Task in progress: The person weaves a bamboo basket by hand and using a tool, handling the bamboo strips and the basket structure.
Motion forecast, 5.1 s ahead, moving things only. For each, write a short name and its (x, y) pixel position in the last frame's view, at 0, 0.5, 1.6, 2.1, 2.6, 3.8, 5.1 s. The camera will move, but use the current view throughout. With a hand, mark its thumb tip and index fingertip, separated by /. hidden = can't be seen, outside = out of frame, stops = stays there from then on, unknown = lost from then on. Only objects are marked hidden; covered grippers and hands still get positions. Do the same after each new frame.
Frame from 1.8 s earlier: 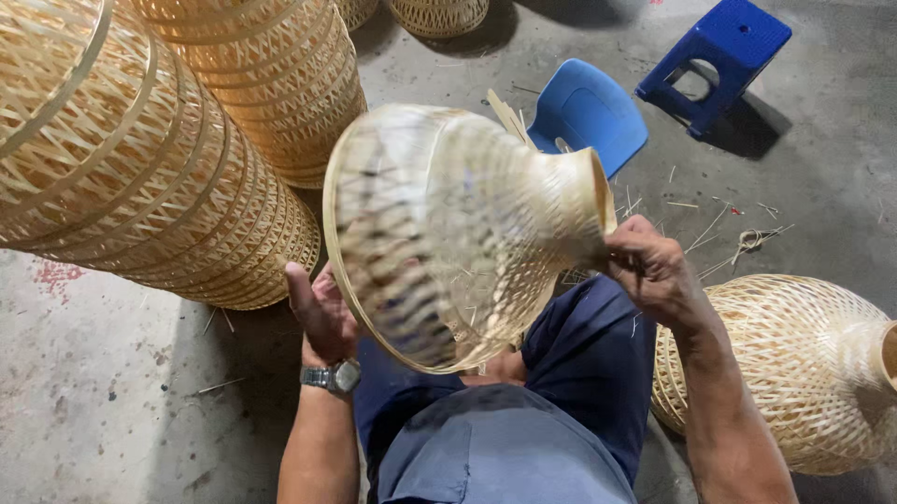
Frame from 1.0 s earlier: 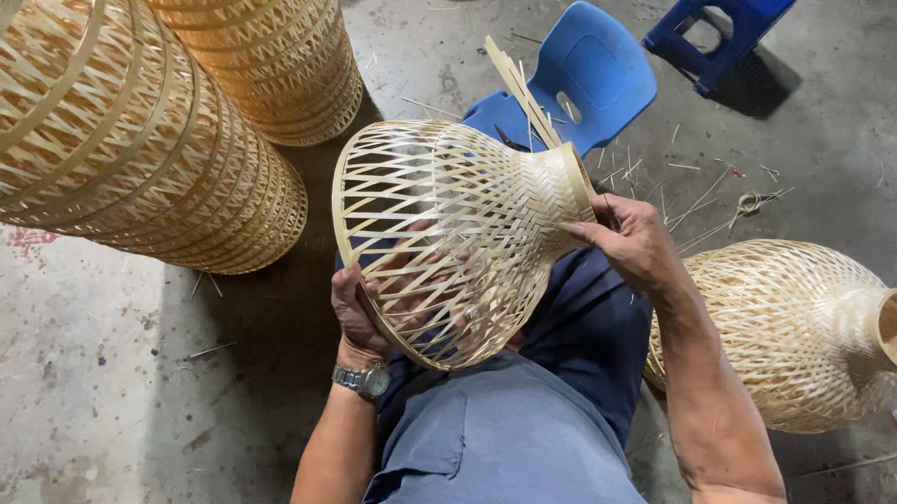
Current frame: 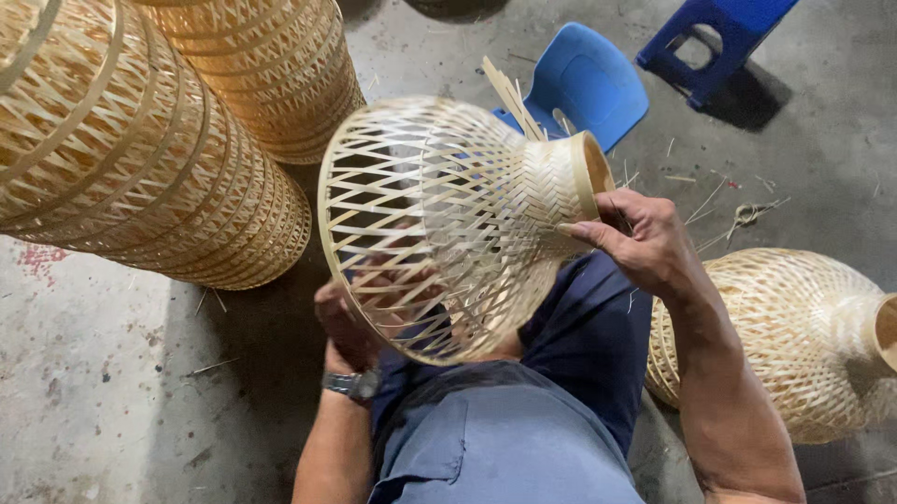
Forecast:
woven bamboo basket with narrow neck: (457, 227) (471, 184) (528, 177) (490, 181) (463, 115) outside hidden
knife with wooden handle: hidden hidden (683, 230) (730, 279) (614, 354) hidden hidden
left hand: (325, 267)/(386, 226) (354, 235)/(371, 230) (505, 268)/(527, 242) (476, 232)/(472, 240) (417, 183)/(418, 187) outside unknown
right hand: (577, 230)/(573, 212) (568, 212)/(570, 208) (574, 273)/(571, 261) (696, 268)/(707, 232) (627, 299)/(606, 292) (531, 251)/(525, 257) (480, 184)/(480, 195)

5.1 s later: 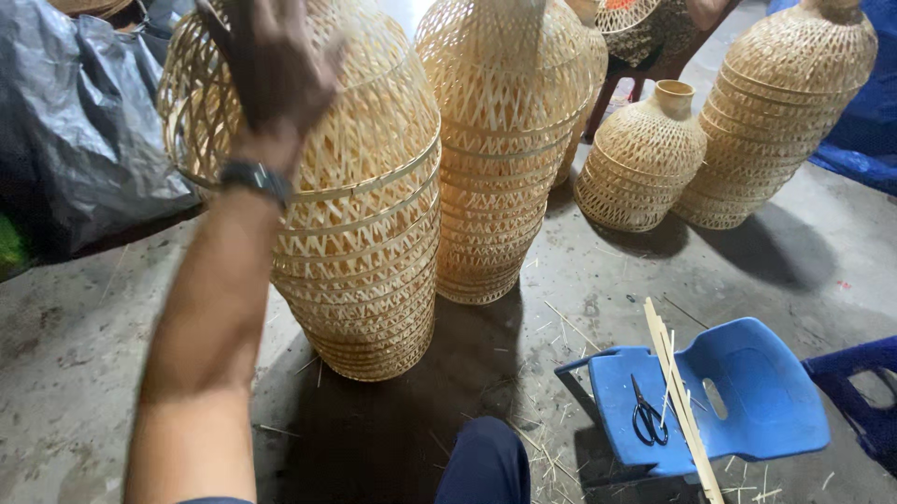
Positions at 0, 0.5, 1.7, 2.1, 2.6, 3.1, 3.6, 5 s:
right hand: (636, 421)/(630, 430) outside outside outside outside outside outside outside

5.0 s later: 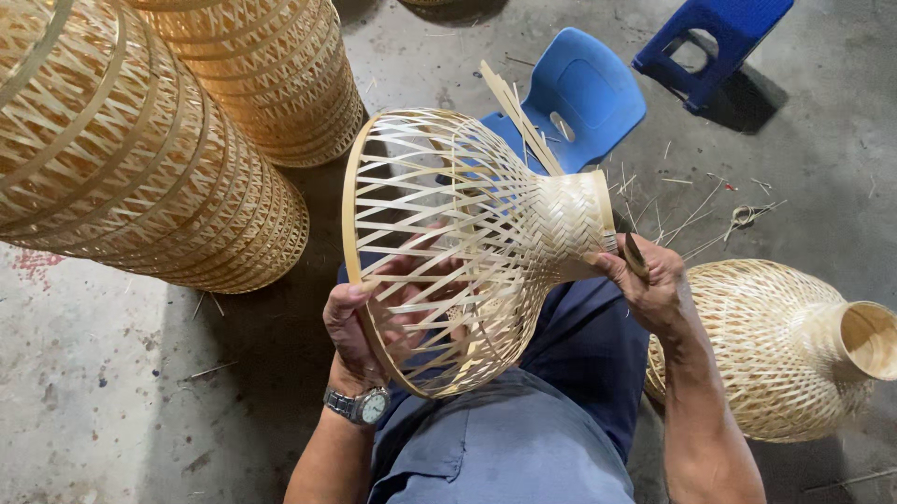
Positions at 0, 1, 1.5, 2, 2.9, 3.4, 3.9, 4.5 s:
woven bamboo basket with narrow neck: (469, 249) (461, 250) (457, 252) (456, 253) (442, 250) (437, 254) (422, 254) (460, 218)
knife with wooden handle: (635, 260) (633, 294) (550, 328) (547, 335) (532, 326) (506, 341) (530, 341) (651, 221)
left hand: (361, 286)/(436, 233) (371, 306)/(453, 246) (370, 317)/(447, 254) (367, 316)/(444, 253) (338, 282)/(415, 222) (345, 281)/(409, 221) (340, 280)/(395, 212) (310, 290)/(399, 240)
right hand: (598, 258)/(593, 253) (585, 277)/(589, 260) (511, 345)/(484, 291) (503, 365)/(475, 297) (490, 343)/(470, 305) (469, 358)/(454, 292) (460, 365)/(464, 264) (609, 225)/(608, 235)

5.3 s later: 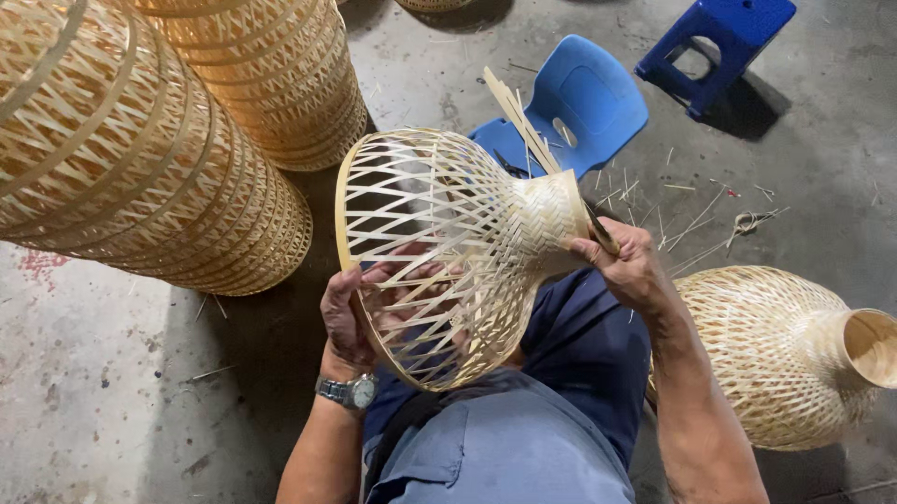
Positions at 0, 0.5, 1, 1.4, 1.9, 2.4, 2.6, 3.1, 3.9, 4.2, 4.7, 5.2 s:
woven bamboo basket with narrow neck: (455, 255) (454, 258) (453, 258) (459, 235) (455, 251) (456, 252) (456, 252) (451, 258) (455, 238) (458, 245) (456, 254) (454, 257)
knife with wooden handle: (603, 235) (604, 236) (607, 238) (622, 245) (631, 303) (558, 336) (565, 336) (589, 302) (619, 239) (614, 247) (608, 250) (606, 253)
left hand: (358, 270)/(421, 243) (361, 282)/(422, 251) (359, 284)/(421, 252) (335, 269)/(413, 236) (381, 264)/(430, 235) (389, 264)/(434, 238) (389, 267)/(433, 240) (377, 273)/(422, 240) (333, 285)/(386, 256) (354, 295)/(423, 253) (354, 306)/(412, 263) (365, 318)/(421, 257)
right hand: (572, 245)/(573, 244) (573, 247)/(567, 234) (575, 248)/(568, 230) (584, 249)/(580, 239) (577, 257)/(572, 222) (469, 336)/(465, 254) (470, 323)/(459, 258) (538, 262)/(534, 219) (581, 247)/(579, 232) (577, 249)/(573, 230) (574, 260)/(571, 246) (568, 264)/(571, 254)

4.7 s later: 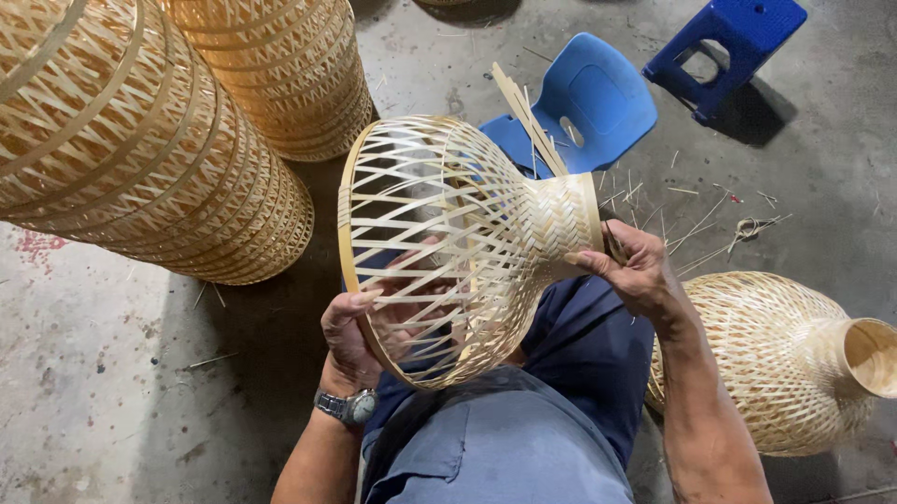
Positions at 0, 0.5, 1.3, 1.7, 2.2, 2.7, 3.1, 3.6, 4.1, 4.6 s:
woven bamboo basket with narrow neck: (462, 248) (461, 250) (464, 245) (459, 233) (463, 252) (453, 252) (449, 253) (449, 250) (449, 226) (453, 247)
knife with wooden handle: (615, 249) (613, 252) (639, 261) (612, 258) (612, 261) (606, 247) (603, 246) (605, 246) (631, 255) (618, 257)
left hand: (360, 296)/(419, 255) (372, 309)/(428, 249) (339, 329)/(423, 264) (338, 268)/(417, 227) (364, 295)/(428, 247) (345, 279)/(418, 236) (354, 279)/(421, 242) (356, 290)/(419, 251) (318, 280)/(397, 235) (352, 281)/(418, 247)
right hand: (580, 258)/(578, 243) (574, 262)/(578, 252) (595, 265)/(593, 248) (573, 269)/(573, 248) (576, 270)/(571, 246) (567, 261)/(568, 240) (565, 256)/(561, 235) (566, 260)/(562, 232) (582, 263)/(584, 249) (575, 267)/(574, 249)

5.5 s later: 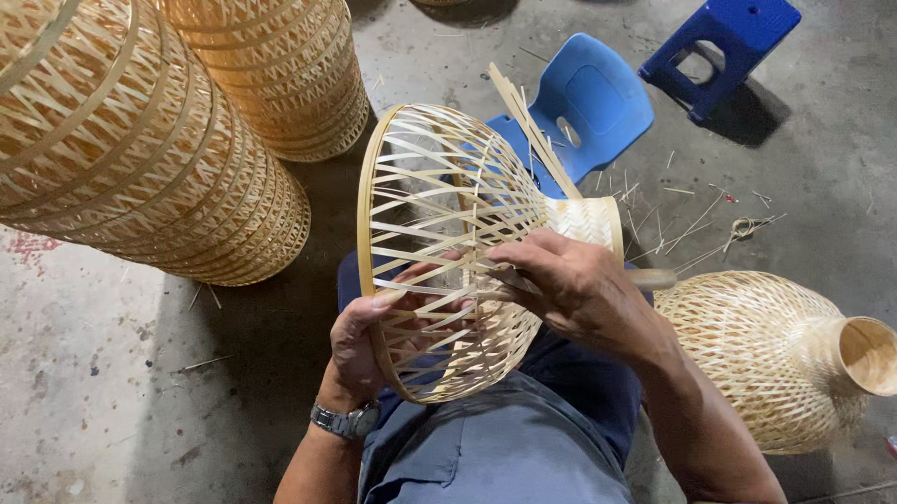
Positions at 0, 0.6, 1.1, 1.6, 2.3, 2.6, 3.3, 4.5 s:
knife with wooden handle: (575, 279) (573, 286) (568, 281) (567, 281) (575, 280) (571, 287) (570, 278) (623, 271)
left hand: (380, 297)/(446, 259) (386, 298)/(452, 260) (383, 297)/(451, 263) (385, 297)/(451, 263) (377, 287)/(446, 257) (368, 280)/(440, 249) (371, 282)/(442, 250) (356, 285)/(421, 252)
right hand: (501, 290)/(491, 252) (495, 307)/(488, 275) (496, 302)/(497, 249) (497, 301)/(497, 254) (501, 280)/(491, 255) (504, 284)/(499, 255) (504, 265)/(501, 257) (581, 230)/(573, 231)

